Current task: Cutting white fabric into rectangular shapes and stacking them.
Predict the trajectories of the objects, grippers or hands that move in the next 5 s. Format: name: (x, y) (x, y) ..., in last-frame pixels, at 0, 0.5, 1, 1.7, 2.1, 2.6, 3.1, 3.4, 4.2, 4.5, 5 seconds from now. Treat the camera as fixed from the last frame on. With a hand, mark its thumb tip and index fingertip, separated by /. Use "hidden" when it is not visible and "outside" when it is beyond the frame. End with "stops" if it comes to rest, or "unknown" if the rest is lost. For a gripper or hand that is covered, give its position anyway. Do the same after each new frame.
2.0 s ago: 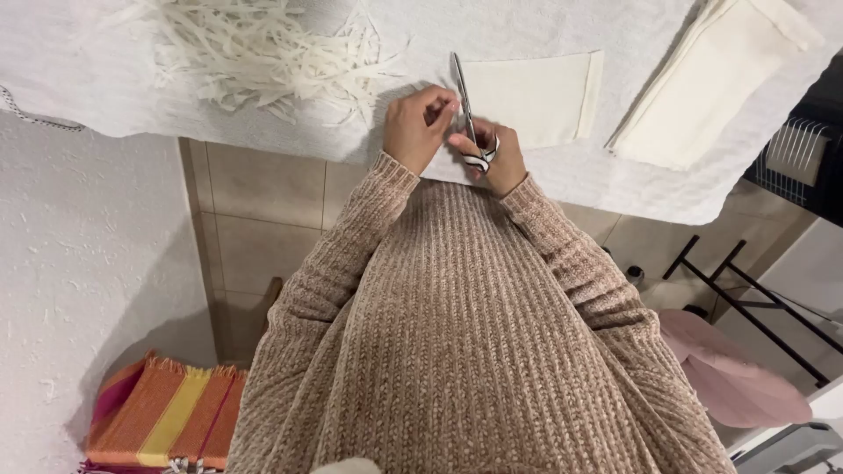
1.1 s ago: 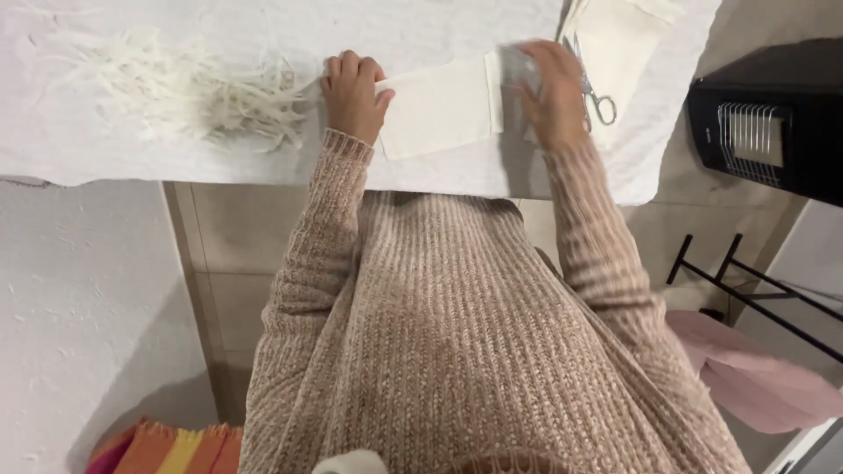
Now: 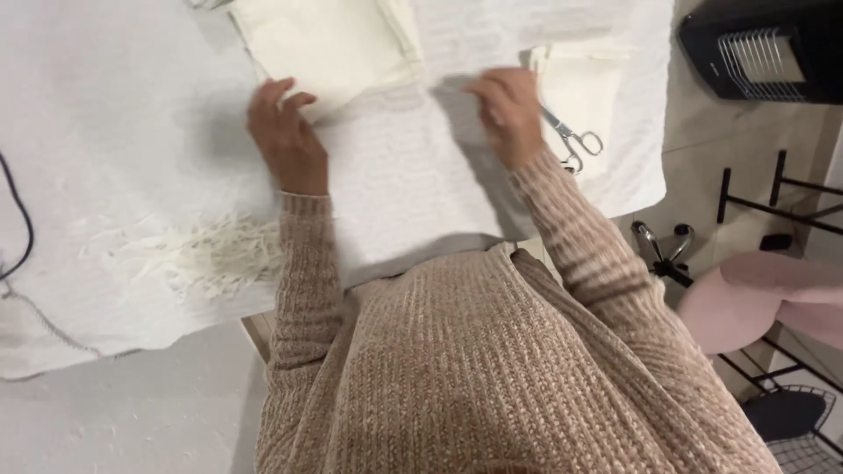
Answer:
metal scissors: (565, 133) (546, 143) (626, 145) (550, 163) (520, 224) (500, 228) (499, 158) (492, 161) (502, 217) (477, 183) (500, 184)
white fabric rectangle: (580, 105) (580, 105) (566, 108) (456, 220) (419, 229) (432, 224) (439, 228) (441, 229) (431, 234) (436, 242) (449, 250)
left hand: (306, 102)/(316, 95) (535, 60)/(537, 27) (552, 52)/(553, 50) (402, 205)/(397, 181) (375, 244)/(379, 247) (420, 248)/(430, 235) (401, 213)/(383, 200) (404, 212)/(393, 208) (383, 241)/(388, 235) (409, 218)/(387, 200) (421, 247)/(411, 239)
right hand: (484, 87)/(470, 84) (555, 150)/(567, 143) (619, 154)/(632, 140) (517, 185)/(519, 182) (497, 217)/(492, 218) (509, 229)/(498, 226) (483, 178)/(484, 159) (487, 178)/(485, 168) (506, 219)/(497, 215) (475, 195)/(473, 179) (490, 199)/(492, 194)

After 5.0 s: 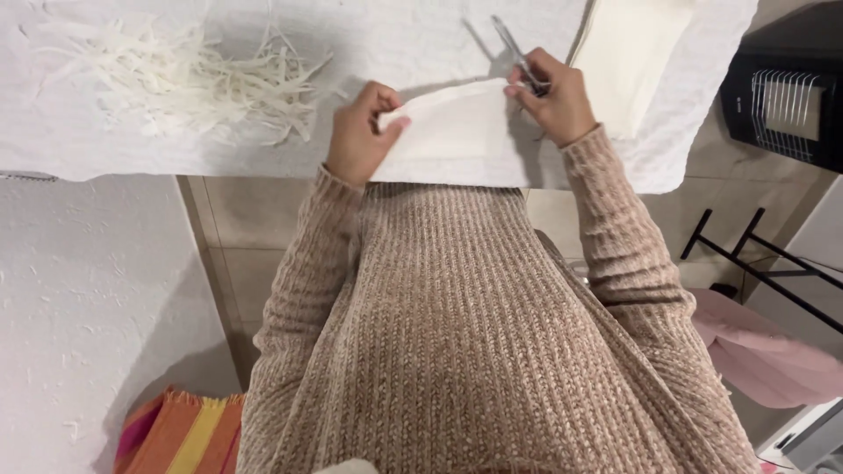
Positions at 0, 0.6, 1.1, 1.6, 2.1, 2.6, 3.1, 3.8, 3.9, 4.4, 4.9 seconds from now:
metal scissors: (523, 66) (489, 128) (461, 180) (452, 186) (453, 178) (453, 176) (453, 160) (453, 138) (454, 133) (454, 122) (450, 105)
white fabric rectangle: (448, 124) (437, 81) (438, 71) (457, 85) (468, 93) (472, 92) (476, 86) (478, 70) (479, 68) (479, 62) (481, 59)
left hand: (408, 121)/(398, 105) (427, 145)/(424, 129) (400, 122)/(402, 120) (420, 132)/(418, 130) (434, 143)/(433, 140) stops
right hand: (508, 80)/(514, 72) (414, 18)/(398, 1) (458, 207)/(444, 176) (444, 207)/(450, 211) (441, 206)/(447, 200) (437, 199)/(448, 201) (437, 184)/(446, 187) (439, 160)/(450, 165) (437, 155)/(448, 161) (436, 142)/(451, 148) (436, 129)/(449, 134)

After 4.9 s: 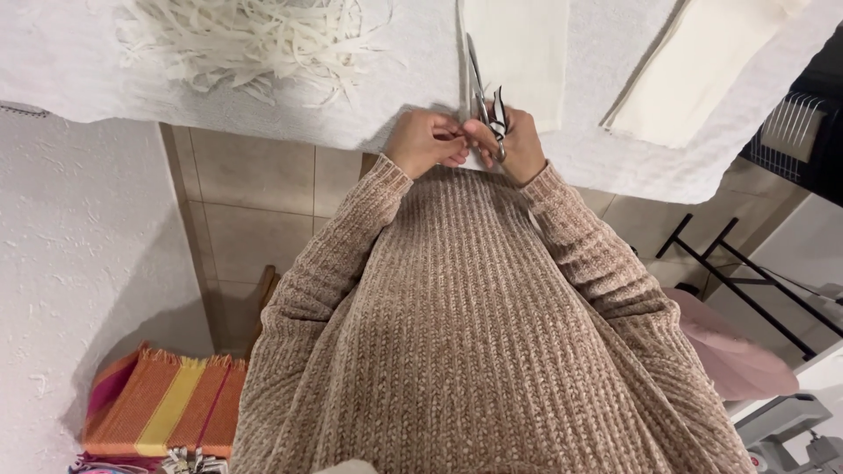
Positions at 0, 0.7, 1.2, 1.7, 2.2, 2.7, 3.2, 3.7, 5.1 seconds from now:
metal scissors: (482, 99) (484, 77) (485, 58) (560, 69) (566, 106) (601, 81) (559, 89) (482, 153) (478, 140)
white fabric rectangle: (518, 55) (520, 52) (524, 54) (527, 59) (500, 57) (500, 61) (526, 48) (530, 50) (533, 45)
thin white fabric strip: (465, 87) (466, 83) (468, 83) (423, 64) hidden hidden hidden hidden hidden
left hand: (463, 140)/(460, 130) (464, 148)/(464, 143) (468, 154)/(467, 150) (394, 115)/(393, 110) (484, 5)/outside (454, 54)/(433, 55) (447, 104)/(453, 98) (463, 113)/(461, 110) (460, 102)/(459, 101)
right hand: (465, 122)/(476, 129) (463, 102)/(474, 111) (466, 85)/(472, 95) (536, 75)/(544, 80) (545, 110)/(565, 110) (573, 94)/(587, 86) (530, 103)/(543, 92) (470, 184)/(465, 166) (461, 170)/(466, 171)

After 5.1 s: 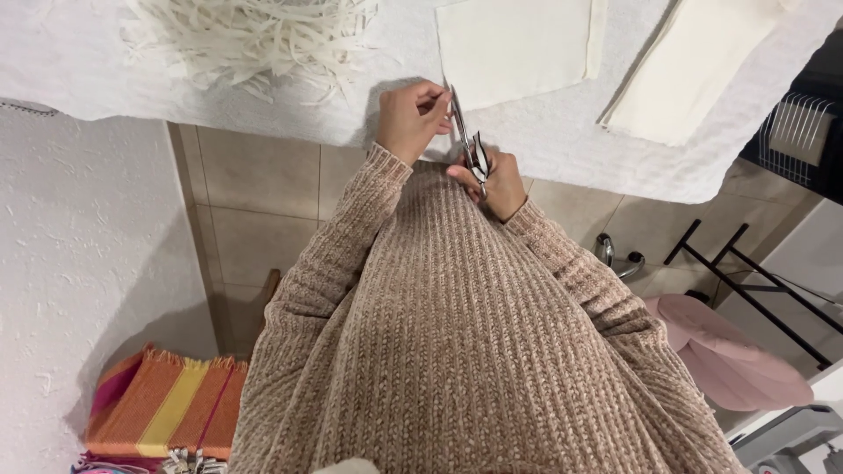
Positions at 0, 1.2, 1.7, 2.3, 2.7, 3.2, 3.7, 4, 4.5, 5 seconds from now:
metal scissors: (466, 142) (469, 121) (470, 106) (472, 96) (475, 86) (476, 83) (496, 117) (565, 123) (553, 106) (657, 94)
white fabric rectangle: (520, 47) (528, 45) (531, 45) (533, 50) (538, 52) (540, 55) (560, 50) (560, 50) (555, 9) outside
thin white fabric strip: hidden (455, 113) (456, 96) (456, 88) (458, 81) (457, 76) (328, 83) hidden hidden hidden
left hand: (449, 104)/(448, 104) (451, 109)/(456, 106) (449, 113)/(456, 111) (455, 118)/(458, 115) (453, 122)/(455, 117) (458, 127)/(458, 121) (338, 77)/(337, 68) (339, 24)/outside outside outside
right hand: (449, 171)/(455, 173) (445, 141)/(462, 150) (449, 125)/(465, 136) (451, 117)/(468, 132) (456, 108)/(473, 123) (456, 105)/(473, 119) (483, 148)/(491, 138) (527, 152)/(542, 136) (557, 123)/(555, 108) (637, 108)/(668, 78)

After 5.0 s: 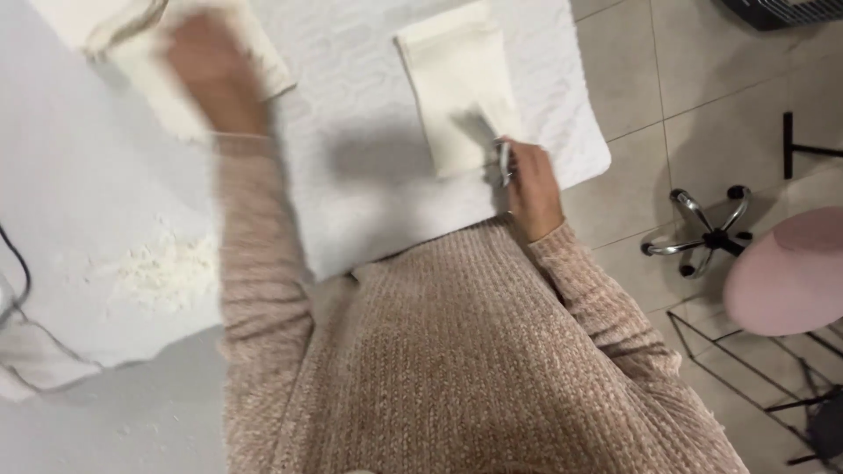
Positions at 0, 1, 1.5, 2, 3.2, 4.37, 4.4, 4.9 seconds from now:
metal scissors: (501, 147) (552, 165) (577, 173) (553, 155) (423, 263) (403, 258) stops
white fabric rectangle: (217, 59) (198, 81) hidden hidden hidden hidden hidden hidden
white fabric rectangle: (458, 87) (388, 141) (391, 192) (375, 191) (385, 190) (393, 193) stops
left hand: (223, 19)/(204, 12) (337, 118)/(331, 99) (409, 244)/(412, 238) (381, 241)/(384, 250) (356, 219)/(340, 209) (382, 235)/(382, 235) stops
right hand: (498, 161)/(498, 136) (456, 137)/(462, 131) (350, 151)/(339, 145) (539, 170)/(560, 151) (441, 266)/(421, 261) (403, 282)/(415, 274) stops

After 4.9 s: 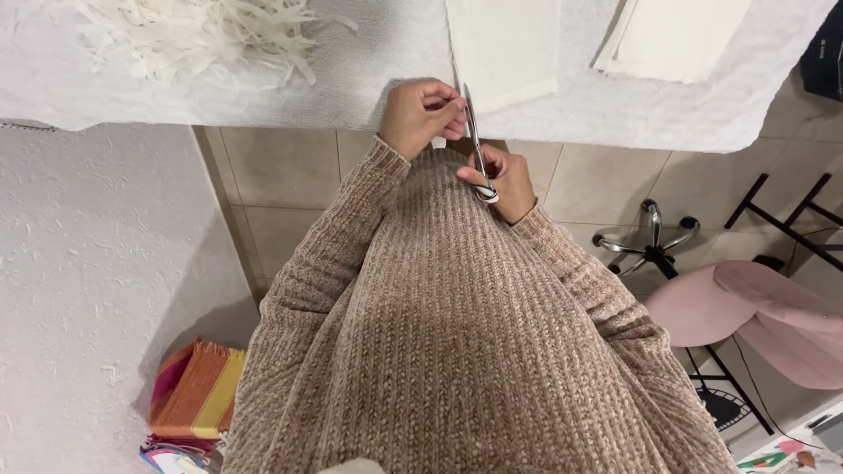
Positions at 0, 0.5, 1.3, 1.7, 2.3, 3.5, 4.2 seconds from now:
metal scissors: (477, 147) (477, 132) (477, 107) (479, 90) (479, 74) (484, 32) (591, 56)
white fabric rectangle: (504, 50) (507, 44) (514, 34) (516, 25) (520, 19) (528, 14) (519, 26)
thin white fabric strip: hidden (461, 89) (462, 75) (464, 66) (465, 58) (469, 47) (355, 51)
left hand: (463, 107)/(462, 106) (463, 108)/(462, 105) (458, 105)/(462, 102) (460, 104)/(462, 101) (461, 109)/(463, 105) (471, 128)/(473, 124) (310, 113)/(313, 116)
right hand: (456, 173)/(473, 176) (458, 158)/(473, 164) (458, 129)/(474, 139) (460, 114)/(475, 127) (456, 95)/(475, 111) (468, 58)/(477, 72) (571, 59)/(568, 60)

